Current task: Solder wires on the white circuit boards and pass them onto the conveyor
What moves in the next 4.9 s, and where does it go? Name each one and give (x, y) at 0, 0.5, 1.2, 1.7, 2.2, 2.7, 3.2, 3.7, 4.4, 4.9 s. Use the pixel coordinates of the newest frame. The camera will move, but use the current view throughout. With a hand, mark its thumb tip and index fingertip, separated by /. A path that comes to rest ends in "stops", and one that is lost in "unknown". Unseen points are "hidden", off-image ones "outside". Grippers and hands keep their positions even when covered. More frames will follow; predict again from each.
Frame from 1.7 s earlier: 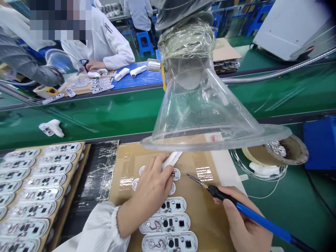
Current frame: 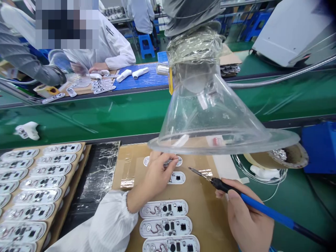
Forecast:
blue soldering iron: (243, 197) (232, 182) (225, 183) (226, 184) (224, 184) (227, 185) (228, 185) (228, 185) (224, 183) (227, 185)
left hand: (175, 159)/(178, 162) (173, 160)/(176, 168) (171, 163)/(182, 152) (172, 163)/(184, 149) (173, 161)/(190, 149) (171, 164)/(186, 157) (172, 163)/(185, 155) (173, 162)/(182, 154) (172, 158)/(187, 141) (173, 161)/(185, 144)
right hand: (229, 188)/(223, 183) (219, 176)/(214, 172) (211, 178)/(209, 178) (210, 180)/(211, 187) (207, 179)/(203, 176) (209, 181)/(207, 179) (212, 180)/(212, 177) (212, 181)/(209, 178) (207, 177)/(203, 174) (209, 181)/(208, 179)

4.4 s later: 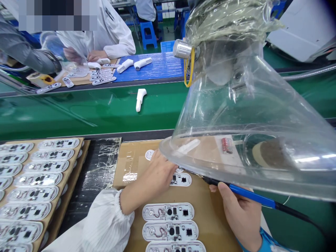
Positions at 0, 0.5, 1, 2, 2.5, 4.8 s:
white plastic housing with wires: (186, 148) (186, 148) (185, 147) (185, 147) (186, 148) (85, 102)
white oval circuit board: (164, 160) (164, 160) (165, 160) (165, 161) (165, 161) (84, 121)
white plastic housing with wires: hidden hidden hidden (138, 102) (138, 102) (106, 105)
left hand: (177, 159)/(195, 141) (178, 162)/(193, 144) (175, 162)/(183, 151) (175, 162)/(185, 155) (175, 162)/(184, 157) (101, 119)/(97, 120)
right hand: (216, 181)/(211, 177) (216, 185)/(216, 182) (216, 181)/(212, 176) (217, 181)/(212, 183) (220, 183)/(219, 184) unknown

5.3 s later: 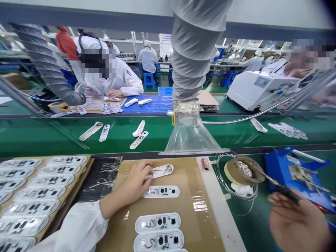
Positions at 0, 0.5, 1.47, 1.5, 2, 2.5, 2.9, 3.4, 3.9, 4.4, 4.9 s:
blue soldering iron: (294, 197) (262, 192) (202, 189) (204, 187) (209, 186) (228, 194) (221, 205) (216, 204) (216, 203) (215, 203) (222, 204)
white oval circuit board: (161, 191) (161, 191) (161, 191) (161, 191) (161, 191) (161, 191) (170, 199) (171, 199) (171, 199) (171, 198) (168, 196)
white plastic housing with wires: (159, 172) (164, 168) (176, 183) (177, 183) (188, 190) (176, 176) (174, 182) (173, 183) (173, 182) (175, 180) (175, 178)
left hand: (148, 176)/(151, 176) (168, 169)/(173, 171) (166, 167)/(162, 174) (166, 169)/(163, 174) (175, 194)/(177, 199) (163, 185)/(166, 192) (167, 197)/(171, 203) (166, 200)/(170, 202) (165, 199)/(170, 202) (165, 198)/(170, 201) (166, 200)/(176, 193)
right hand: (289, 194)/(283, 191) (262, 187)/(253, 184) (184, 185)/(189, 172) (186, 184)/(191, 172) (193, 185)/(196, 173) (220, 191)/(216, 177) (211, 201)/(207, 197) (207, 199)/(202, 197) (207, 198)/(202, 197) (206, 198)/(202, 196) (212, 200)/(207, 197)

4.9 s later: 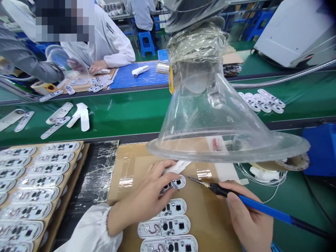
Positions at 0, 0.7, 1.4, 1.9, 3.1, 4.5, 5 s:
blue soldering iron: (240, 197) (242, 200) (236, 200) (236, 201) (239, 205) (238, 202) (242, 202)
white oval circuit board: (171, 184) (173, 184) (177, 183) (178, 182) (180, 183) (177, 185) (178, 186)
left hand: (170, 188)/(180, 181) (174, 180)/(177, 187) (174, 179)/(177, 186) (174, 178)/(176, 186) (176, 178)/(176, 187) (176, 180)/(181, 188) (177, 180)/(180, 187)
right hand: (226, 191)/(220, 186) (226, 191)/(219, 187) (221, 191)/(215, 188) (220, 192)/(214, 189) (223, 197)/(217, 194) (222, 193)/(216, 191) (225, 194)/(219, 190)

